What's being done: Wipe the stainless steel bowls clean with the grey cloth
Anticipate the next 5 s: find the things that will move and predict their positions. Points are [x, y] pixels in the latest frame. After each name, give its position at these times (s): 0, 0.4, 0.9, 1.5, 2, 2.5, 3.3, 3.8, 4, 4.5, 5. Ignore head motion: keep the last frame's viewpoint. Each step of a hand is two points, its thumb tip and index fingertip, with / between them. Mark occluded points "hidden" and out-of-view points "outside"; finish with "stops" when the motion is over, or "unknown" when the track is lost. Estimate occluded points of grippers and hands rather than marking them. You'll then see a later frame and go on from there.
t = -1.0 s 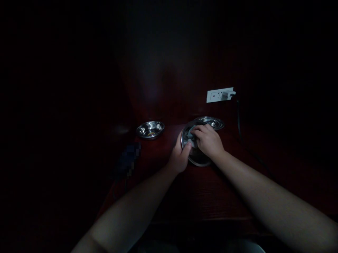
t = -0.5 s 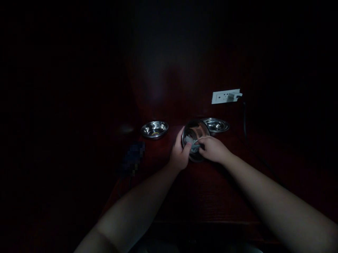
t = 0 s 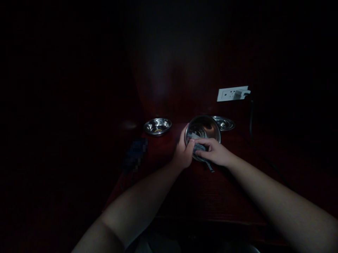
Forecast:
large stainless steel bowl: [203, 138] [204, 138] [205, 140] [207, 147] stops
left hand: [194, 138]/[188, 124] [193, 138]/[189, 126] [193, 138]/[192, 128] [182, 139]/[180, 146] [133, 155]/[133, 148] [133, 156]/[131, 149] [134, 158]/[129, 150] [131, 159]/[128, 150] [130, 160]/[128, 150] [153, 149]/[144, 144] [199, 144]/[193, 138]
right hand: [196, 152]/[188, 144] [196, 149]/[187, 134] [198, 149]/[187, 138] [198, 153]/[189, 147] [198, 154]/[189, 149] [197, 154]/[189, 149] [197, 154]/[189, 148] [197, 154]/[188, 150] [197, 155]/[188, 151] [197, 154]/[188, 149] [197, 150]/[191, 149]

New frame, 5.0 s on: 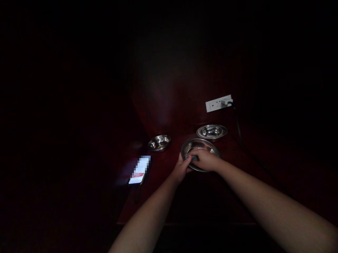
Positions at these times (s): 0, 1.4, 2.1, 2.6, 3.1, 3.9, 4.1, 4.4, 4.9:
large stainless steel bowl: [201, 155] [194, 151] [204, 157] [197, 154] [194, 152] [205, 158] [203, 157] [200, 154] [195, 152]
grey cloth: [194, 158] [191, 158] [194, 155] [196, 152] [196, 157] [193, 153] [196, 149] [198, 150] [197, 157]
left hand: [191, 156]/[189, 150] [185, 150]/[182, 144] [189, 151]/[193, 148] [187, 151]/[185, 144] [184, 150]/[181, 143] [191, 152]/[193, 146] [191, 152]/[193, 147] [188, 153]/[189, 146] [187, 152]/[184, 144]
right hand: [192, 161]/[187, 160] [195, 162]/[190, 160] [195, 154]/[189, 152] [203, 149]/[199, 149] [201, 160]/[198, 159] [196, 153]/[190, 151] [203, 149]/[196, 146] [205, 148]/[199, 146] [206, 156]/[199, 155]

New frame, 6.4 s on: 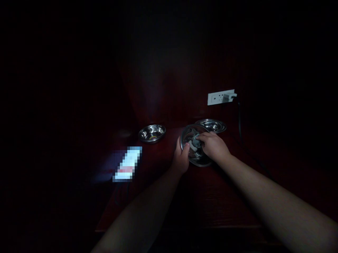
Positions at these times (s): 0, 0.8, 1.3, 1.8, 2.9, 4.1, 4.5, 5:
grey cloth: [195, 143] [193, 155] [193, 153] [195, 142] [191, 154] [196, 142] [192, 151] [193, 153]
left hand: [188, 143]/[186, 134] [184, 143]/[183, 135] [186, 143]/[187, 136] [189, 143]/[189, 135] [182, 142]/[181, 134] [185, 144]/[184, 135] [182, 142]/[180, 134] [186, 142]/[186, 137]
right hand: [204, 143]/[196, 140] [195, 158]/[188, 158] [192, 153]/[185, 150] [200, 142]/[194, 138] [196, 155]/[192, 156] [203, 141]/[197, 138] [199, 154]/[195, 153] [192, 155]/[189, 156]

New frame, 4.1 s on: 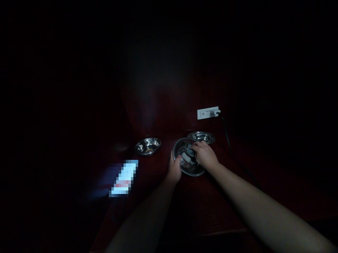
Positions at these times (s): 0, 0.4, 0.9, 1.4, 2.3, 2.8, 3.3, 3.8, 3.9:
large stainless steel bowl: [190, 157] [186, 155] [191, 157] [196, 160] [197, 161] [194, 160] [194, 159] [192, 158] [191, 157]
grey cloth: [189, 153] [187, 162] [187, 164] [189, 163] [188, 156] stops
left hand: [180, 155]/[178, 148] [177, 153]/[174, 147] [180, 154]/[180, 149] [184, 155]/[186, 150] [186, 154]/[185, 150] [184, 155]/[183, 150] [185, 154]/[183, 150] [183, 155]/[181, 148] [183, 155]/[181, 148]
right hand: [196, 152]/[190, 150] [192, 165]/[189, 164] [186, 166]/[184, 167] [186, 160]/[183, 160] [191, 154]/[186, 151] [194, 153]/[190, 150] stops

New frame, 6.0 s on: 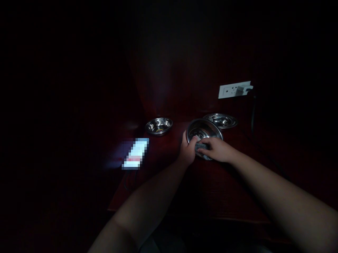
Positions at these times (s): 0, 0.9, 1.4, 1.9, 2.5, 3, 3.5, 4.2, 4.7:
large stainless steel bowl: [204, 138] [205, 139] [205, 139] [207, 140] [212, 143] [212, 144] [209, 141] [207, 140] [213, 145]
grey cloth: [201, 148] [202, 148] [201, 148] [201, 148] [198, 137] [205, 137] [207, 137] [202, 147] [199, 141]
left hand: [195, 136]/[192, 128] [195, 136]/[192, 129] [195, 136]/[193, 130] [197, 136]/[195, 131] [202, 137]/[200, 131] [202, 138]/[198, 131] [201, 138]/[196, 130] [200, 138]/[195, 131] [203, 140]/[201, 134]
right hand: [199, 150]/[198, 149] [200, 151]/[199, 148] [199, 151]/[198, 149] [199, 150]/[196, 148] [202, 143]/[195, 132] [211, 137]/[207, 132] [215, 136]/[211, 133] [203, 151]/[203, 149] [202, 146]/[198, 145]

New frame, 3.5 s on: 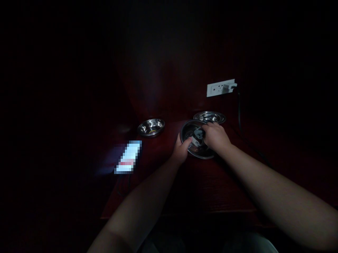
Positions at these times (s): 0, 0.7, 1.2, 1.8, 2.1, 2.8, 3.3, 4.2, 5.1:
large stainless steel bowl: [200, 139] [198, 138] [204, 143] [204, 143] [204, 143] [203, 141] [199, 140] [192, 134] [200, 139]
grey cloth: [198, 136] [194, 145] [190, 140] [199, 134] [201, 129] [200, 137] [198, 138] [191, 144] [191, 146]
left hand: [192, 137]/[188, 130] [191, 137]/[186, 131] [194, 139]/[192, 134] [195, 139]/[192, 131] [195, 140]/[192, 131] [193, 142]/[191, 132] [192, 143]/[189, 129] [184, 138]/[179, 127] [187, 135]/[190, 134]
right hand: [205, 134]/[202, 131] [195, 150]/[195, 147] [193, 145]/[189, 144] [204, 133]/[197, 129] [207, 129]/[199, 124] [208, 134]/[200, 132] [205, 135]/[198, 135] [195, 146]/[188, 144] [193, 148]/[187, 147]

